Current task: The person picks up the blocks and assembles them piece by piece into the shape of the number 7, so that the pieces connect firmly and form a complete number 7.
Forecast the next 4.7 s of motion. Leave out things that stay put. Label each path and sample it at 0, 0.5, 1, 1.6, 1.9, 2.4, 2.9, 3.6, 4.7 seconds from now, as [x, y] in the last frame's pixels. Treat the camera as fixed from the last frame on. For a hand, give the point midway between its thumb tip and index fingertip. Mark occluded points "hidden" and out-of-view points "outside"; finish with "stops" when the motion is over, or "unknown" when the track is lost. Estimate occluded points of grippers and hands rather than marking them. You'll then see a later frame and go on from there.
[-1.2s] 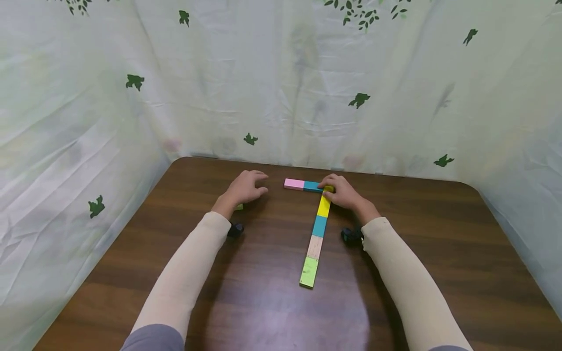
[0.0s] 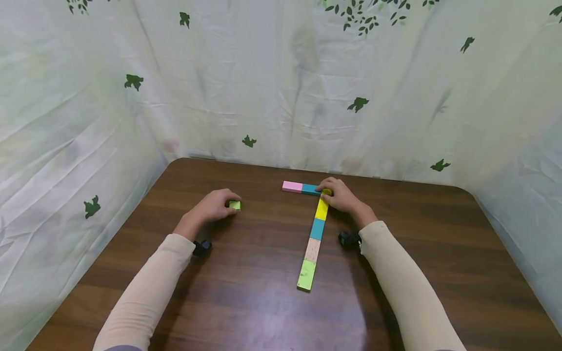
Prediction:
light green block: [233, 205] [233, 205] [247, 193] [266, 184] [271, 184] [276, 184] stops
left hand: [231, 205] [231, 205] [243, 192] [260, 184] [264, 183] [268, 184] [271, 184] [266, 182] [266, 186]

